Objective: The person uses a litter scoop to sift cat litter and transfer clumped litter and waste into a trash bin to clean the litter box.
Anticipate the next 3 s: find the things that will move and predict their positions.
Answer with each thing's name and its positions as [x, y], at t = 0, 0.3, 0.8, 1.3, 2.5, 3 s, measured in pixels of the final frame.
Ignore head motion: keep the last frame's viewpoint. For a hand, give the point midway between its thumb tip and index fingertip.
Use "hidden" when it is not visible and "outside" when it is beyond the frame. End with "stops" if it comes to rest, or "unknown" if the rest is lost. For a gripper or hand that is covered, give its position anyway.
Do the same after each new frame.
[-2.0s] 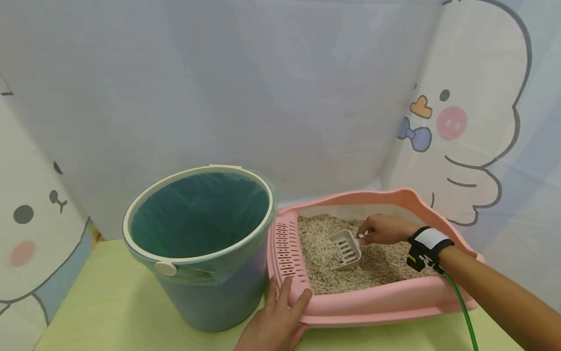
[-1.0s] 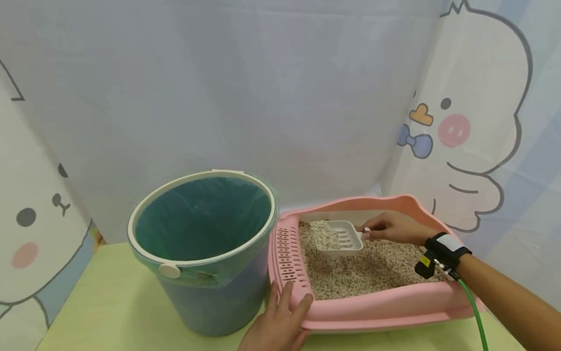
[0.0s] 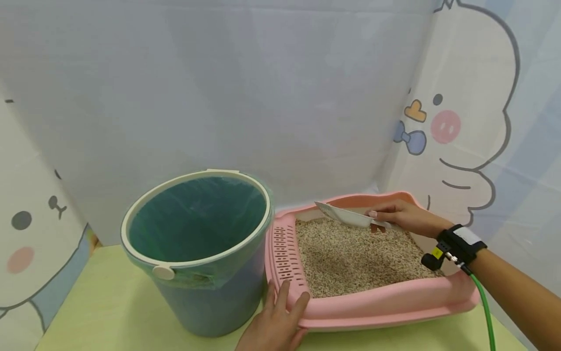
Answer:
white slotted litter scoop: [351, 217] [349, 217] [345, 222] [344, 212] [352, 199] hidden
right hand: [373, 218] [374, 217] [373, 219] [374, 212] [377, 196] unknown

